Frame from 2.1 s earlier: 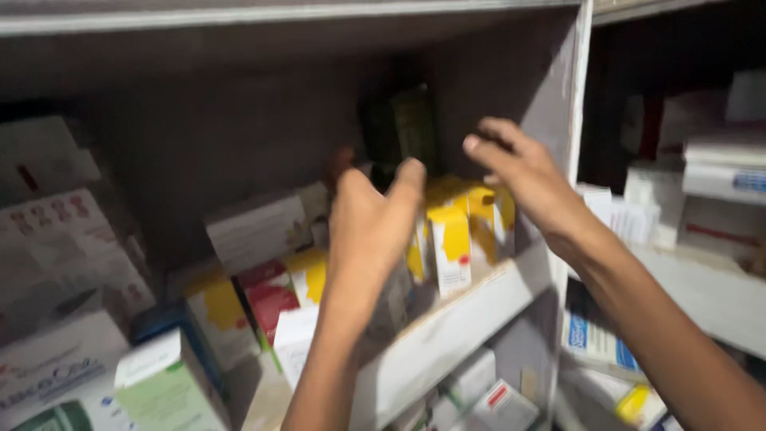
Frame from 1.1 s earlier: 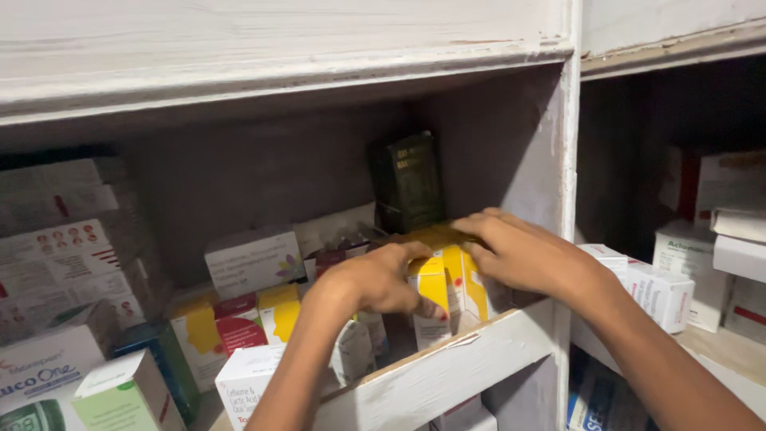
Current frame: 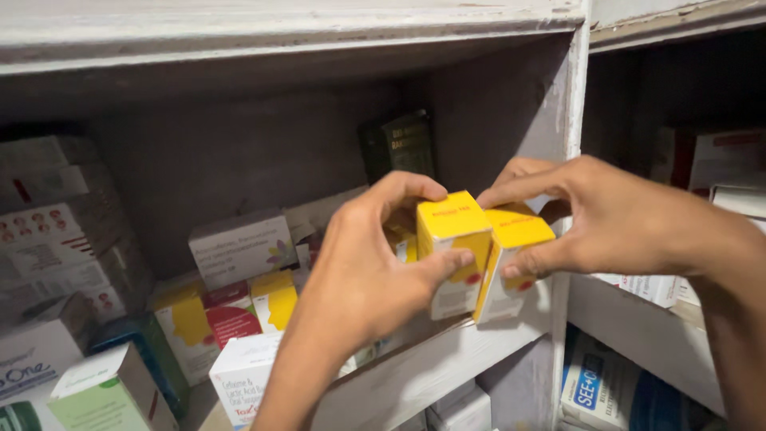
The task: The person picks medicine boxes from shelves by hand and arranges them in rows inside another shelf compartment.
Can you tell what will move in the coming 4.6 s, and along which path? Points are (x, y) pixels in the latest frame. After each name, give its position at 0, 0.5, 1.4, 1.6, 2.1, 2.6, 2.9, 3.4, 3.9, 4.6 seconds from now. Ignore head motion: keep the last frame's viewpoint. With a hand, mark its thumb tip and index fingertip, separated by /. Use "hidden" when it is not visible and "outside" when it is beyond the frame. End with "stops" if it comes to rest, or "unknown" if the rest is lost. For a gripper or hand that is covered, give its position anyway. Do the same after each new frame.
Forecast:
yellow and white syrup box: (455, 251) (458, 267) outside outside hidden hidden hidden hidden hidden hidden
yellow and white syrup box: (511, 263) (510, 256) outside outside hidden hidden hidden hidden hidden hidden
left hand: (461, 258)/(439, 204) (478, 284)/(443, 234) outside outside unknown
right hand: (506, 279)/(477, 212) (492, 302)/(498, 219) outside outside unknown

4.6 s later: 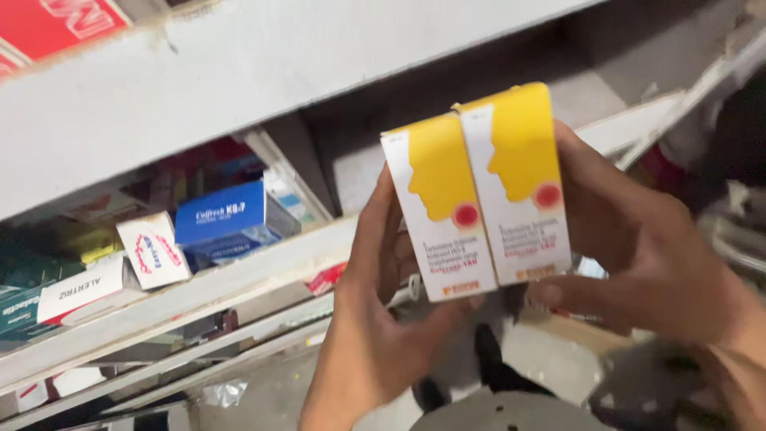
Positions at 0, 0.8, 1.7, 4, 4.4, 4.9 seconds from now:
yellow and white syrup box: (439, 206) outside outside hidden hidden hidden
yellow and white syrup box: (516, 186) outside outside hidden hidden hidden
left hand: (482, 301)/(394, 160) outside outside unknown
right hand: (534, 285)/(528, 132) outside outside unknown

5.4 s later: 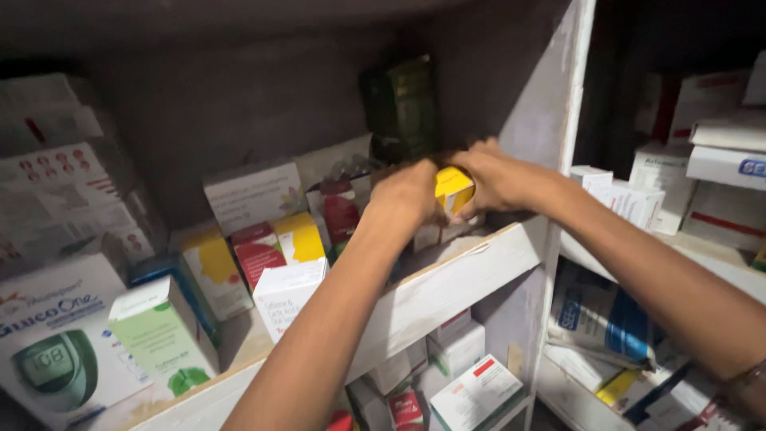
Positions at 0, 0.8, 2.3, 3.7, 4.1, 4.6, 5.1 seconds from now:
three yellow and white syrup boxes: (450, 201) (475, 175) (477, 221) hidden hidden hidden hidden
left hand: (447, 227)/(428, 180) (452, 206)/(450, 144) (450, 251)/(407, 159) unknown
right hand: (458, 222)/(440, 172) (520, 180)/(496, 119) (483, 264)/(480, 210) unknown

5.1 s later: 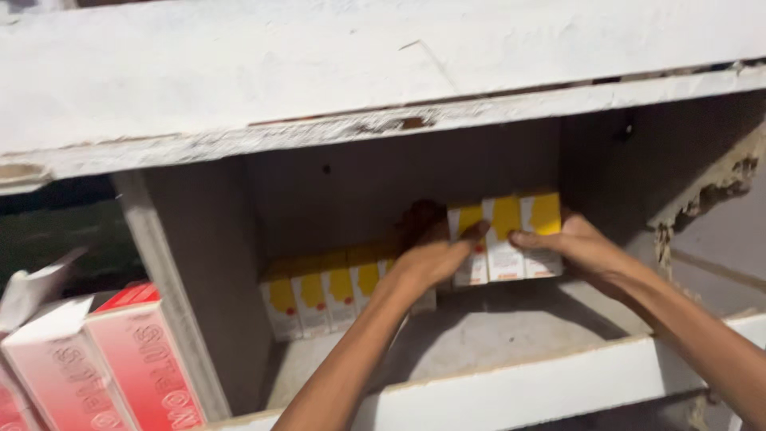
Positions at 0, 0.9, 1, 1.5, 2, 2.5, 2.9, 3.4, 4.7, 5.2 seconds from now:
three yellow and white syrup boxes: (504, 239) (474, 268) (475, 269) (473, 267) (471, 270) (478, 272) hidden hidden hidden hidden
left hand: (485, 224)/(470, 232) (450, 281)/(435, 232) (451, 281)/(436, 230) (446, 291)/(434, 237) (423, 295)/(418, 237) (429, 290)/(396, 227) (326, 381)/(296, 356) unknown
right hand: (517, 237)/(516, 224) (510, 273)/(515, 226) (517, 282)/(525, 253) (491, 283)/(503, 280) (491, 287)/(513, 281) (485, 297)/(489, 285) (420, 361)/(405, 343) unknown

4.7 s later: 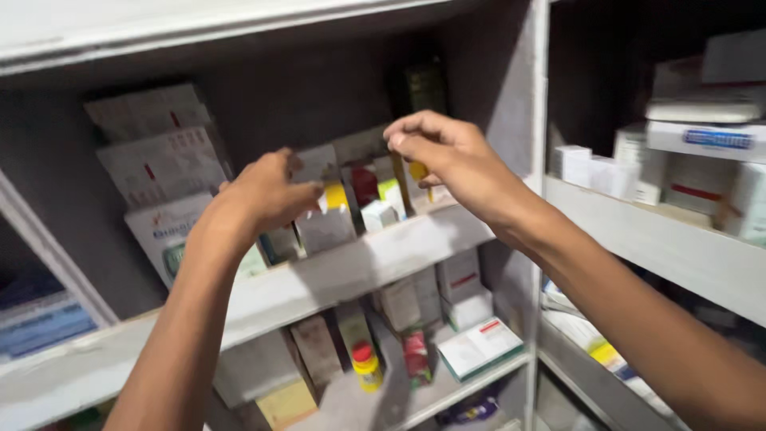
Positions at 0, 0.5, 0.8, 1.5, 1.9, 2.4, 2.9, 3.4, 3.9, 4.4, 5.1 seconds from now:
yellow and white syrup box: hidden (281, 224) (284, 230) (331, 125) (396, 172) (391, 177) (428, 363) outside outside hidden hidden
yellow and white syrup box: (334, 199) (334, 199) (334, 201) (388, 144) (438, 167) (435, 167) (473, 354) outside outside hidden hidden
left hand: (317, 180)/(294, 161) (268, 209)/(267, 189) (282, 220)/(274, 199) (330, 140)/(326, 85) (402, 181)/(392, 144) (404, 190)/(370, 145) (429, 352)/(413, 335) outside outside unknown
right hand: (401, 135)/(387, 139) (358, 188)/(343, 166) (350, 216)/(329, 177) (405, 158)/(382, 110) (446, 185)/(432, 141) (432, 200)/(428, 160) (467, 364)/(463, 342) outside unknown

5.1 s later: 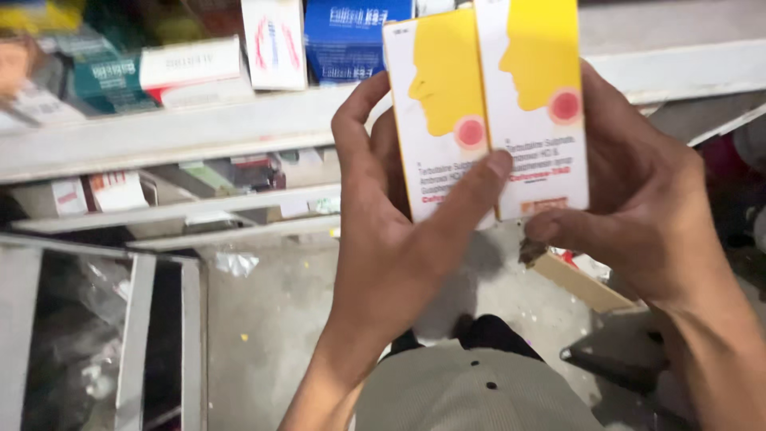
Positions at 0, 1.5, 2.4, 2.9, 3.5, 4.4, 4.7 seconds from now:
yellow and white syrup box: (440, 120) hidden outside outside outside hidden hidden
yellow and white syrup box: (533, 105) hidden outside outside outside hidden hidden

